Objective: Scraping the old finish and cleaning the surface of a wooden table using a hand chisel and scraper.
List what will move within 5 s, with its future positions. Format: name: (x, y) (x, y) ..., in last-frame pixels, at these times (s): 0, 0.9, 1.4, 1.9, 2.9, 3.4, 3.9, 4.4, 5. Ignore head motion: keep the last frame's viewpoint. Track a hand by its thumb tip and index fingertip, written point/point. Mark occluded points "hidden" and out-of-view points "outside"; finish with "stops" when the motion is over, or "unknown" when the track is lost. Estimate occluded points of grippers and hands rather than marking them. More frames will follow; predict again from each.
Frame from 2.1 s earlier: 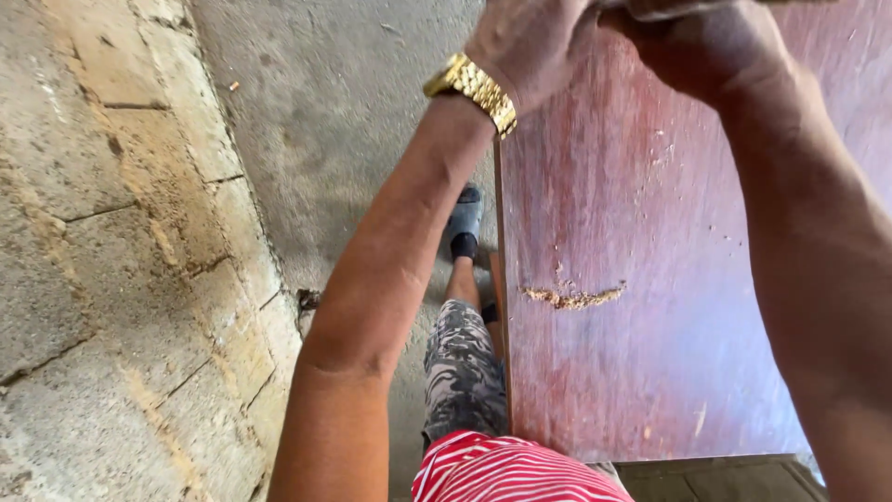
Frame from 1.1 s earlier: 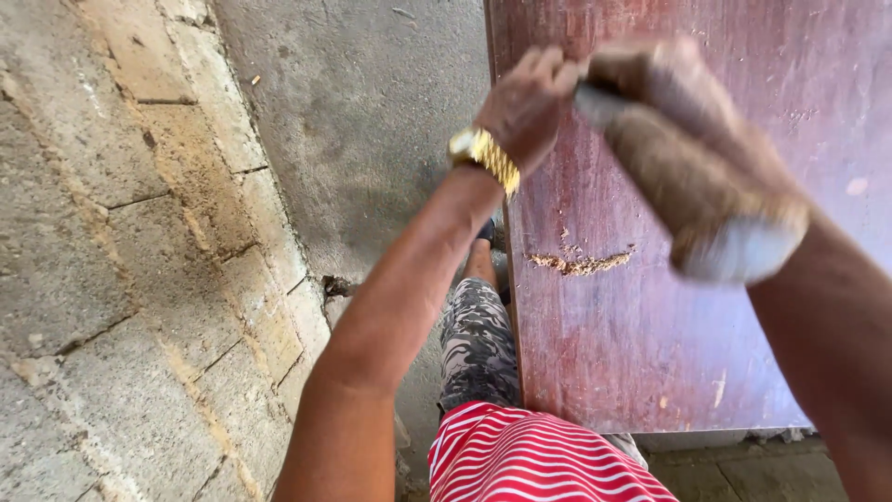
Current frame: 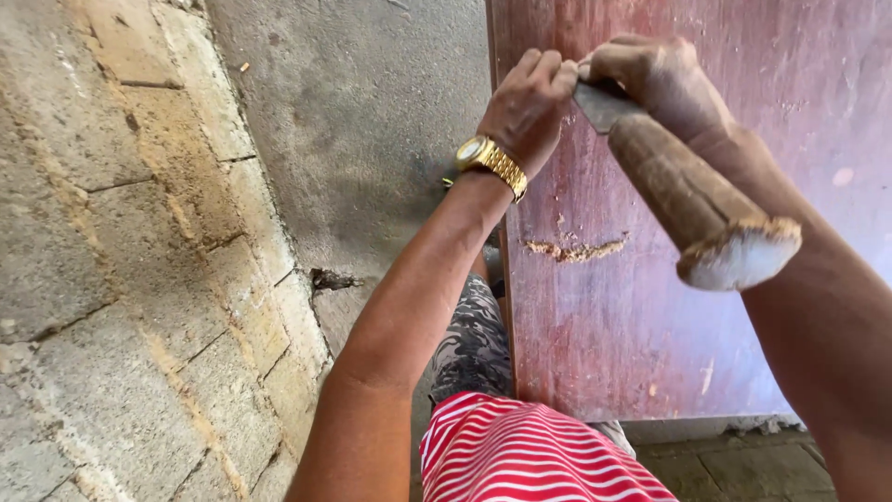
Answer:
wide chisel with wooden handle: (666, 174) (687, 95) (643, 258) (823, 431) (889, 365) (891, 383) (653, 274) (615, 244) (627, 328)
left hand: (564, 75)/(563, 72) (565, 30)/(576, 28) (559, 154)/(558, 154) (627, 369)/(655, 321) outside (682, 177)/(723, 112) (569, 166)/(577, 135) (575, 128)/(581, 97) (569, 209)/(576, 193)
right hand: (590, 93)/(582, 81) (595, 52)/(593, 62) (589, 167)/(578, 167) (730, 293)/(738, 292) (787, 253)/(794, 240) (802, 254)/(813, 243) (618, 181)/(614, 144) (590, 154)/(590, 114) (598, 237)/(586, 208)

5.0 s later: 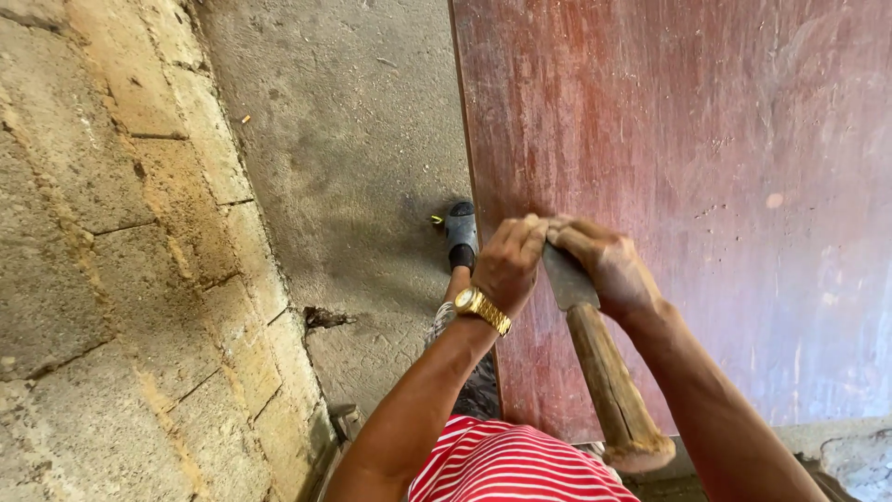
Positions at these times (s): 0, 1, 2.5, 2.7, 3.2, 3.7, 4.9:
wide chisel with wooden handle: (592, 342) (591, 299) (590, 250) (592, 300) (605, 368) (611, 252) (596, 285)
left hand: (536, 237)/(541, 222) (535, 203)/(531, 199) (527, 167)/(519, 176) (530, 210)/(524, 212) (536, 280)/(538, 275) (537, 180)/(533, 183) (532, 197)/(532, 193)
right hand: (561, 260)/(547, 234) (549, 215)/(537, 209) (546, 183)/(532, 182) (549, 232)/(533, 224) (555, 307)/(540, 299) (555, 204)/(542, 192) (553, 224)/(537, 206)

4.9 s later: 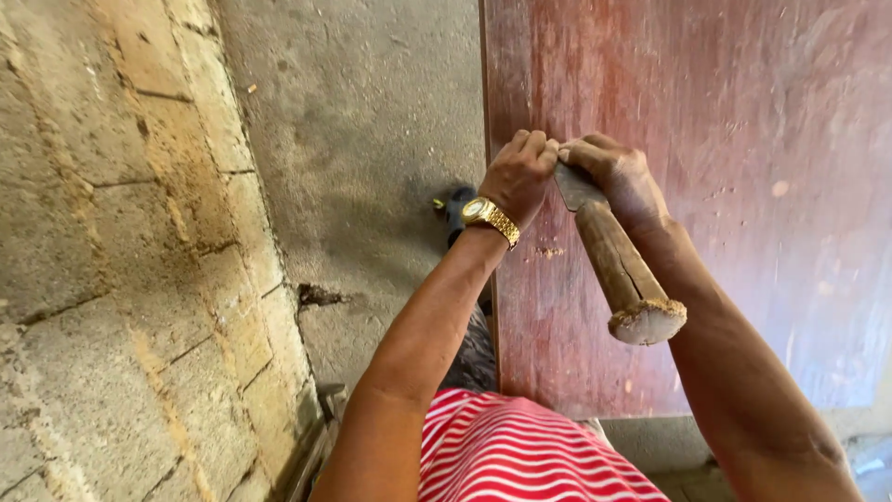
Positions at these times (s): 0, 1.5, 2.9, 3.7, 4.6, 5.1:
wide chisel with wooden handle: (606, 244) (599, 317) (660, 269) (694, 398) (612, 389) (633, 202)
left hand: (548, 156)/(548, 152) (543, 224)/(548, 214) outside (625, 206)/(666, 158) outside outside
right hand: (569, 179)/(555, 159) (571, 246)/(557, 227) (646, 248)/(650, 248) (689, 302)/(697, 297) (650, 252)/(686, 232) (609, 111)/(613, 121)

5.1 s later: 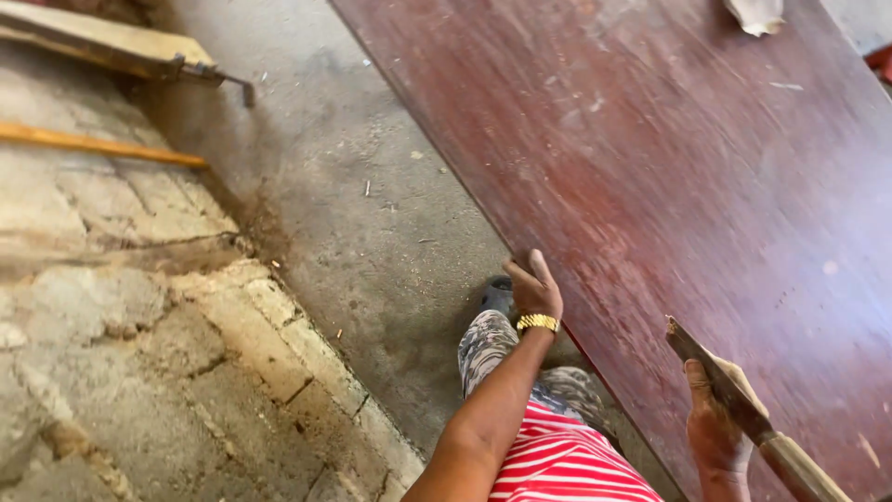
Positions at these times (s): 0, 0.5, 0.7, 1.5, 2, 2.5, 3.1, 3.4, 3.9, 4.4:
wide chisel with wooden handle: (767, 439) (593, 284) (539, 238) (581, 281) (658, 377) (569, 214) (651, 349) (689, 416) (547, 239) (590, 306)
left hand: (533, 251)/(512, 256) (486, 229)/(473, 206) (477, 198)/(467, 180) (507, 227)/(505, 228) (562, 306)/(559, 302) (490, 180)/(491, 186) (564, 290)/(559, 290) (599, 352)/(596, 347) (477, 201)/(476, 205) (515, 254)/(513, 260)
right hand: (696, 367)/(701, 366) (540, 245)/(517, 220) (495, 208)/(472, 187) (528, 244)/(505, 231) (597, 322)/(570, 308) (513, 192)/(495, 189) (590, 309)/(565, 295) (635, 373)/(607, 353) (495, 217)/(478, 214) (531, 273)/(513, 272)

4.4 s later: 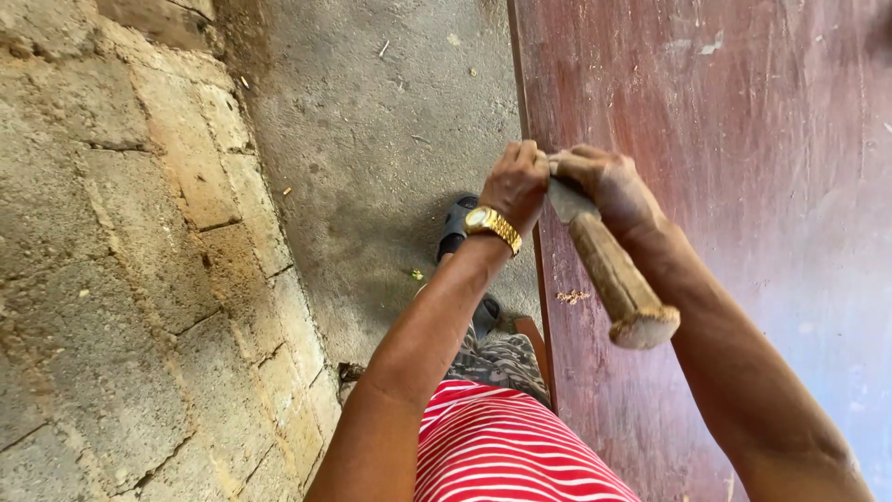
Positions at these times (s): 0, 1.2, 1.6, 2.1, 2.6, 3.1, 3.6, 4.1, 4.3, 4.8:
wide chisel with wooden handle: (598, 254) (613, 292) (614, 380) (642, 461) (635, 335) (642, 458) (632, 285) outside outside (601, 115)
left hand: (542, 165)/(536, 171) (569, 223)/(576, 190) (572, 287)/(574, 271) (588, 355)/(604, 330) (588, 247)/(586, 242) (590, 366)/(593, 358) (577, 204)/(566, 194) outside outside (561, 43)/(551, 50)
right hand: (559, 188)/(541, 176) (577, 251)/(564, 237) (582, 315)/(569, 304) (606, 389)/(595, 366) (607, 284)/(593, 280) (613, 411)/(601, 395) (575, 260)/(578, 234) outside outside (549, 41)/(558, 33)

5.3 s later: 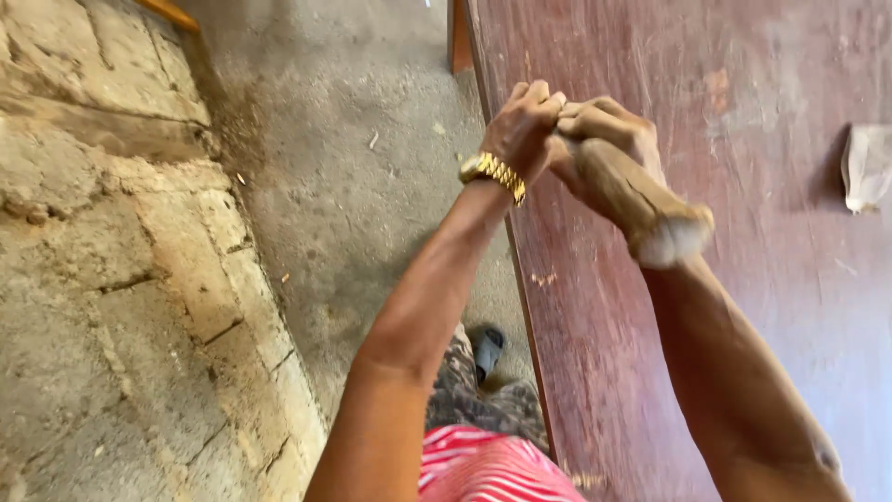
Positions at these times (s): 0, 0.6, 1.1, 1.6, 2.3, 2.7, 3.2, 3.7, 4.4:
wide chisel with wooden handle: (616, 181) (613, 231) (639, 359) (618, 125) (638, 297) (669, 317) (642, 122) (658, 272) (703, 194)
left hand: (548, 123)/(553, 117) (556, 165)/(552, 162) (575, 264)/(572, 273) (555, 81)/(555, 79) (583, 223)/(576, 224) (590, 224)/(587, 238) (570, 79)/(567, 83) (593, 199)/(591, 200) (618, 125)/(616, 136)
right hand: (545, 165)/(560, 144) (560, 183)/(572, 182) (580, 311)/(590, 296) (555, 89)/(569, 82) (590, 262)/(600, 247) (610, 265)/(613, 268) (581, 86)/(593, 89) (604, 229)/(616, 221) (638, 158)/(641, 164)

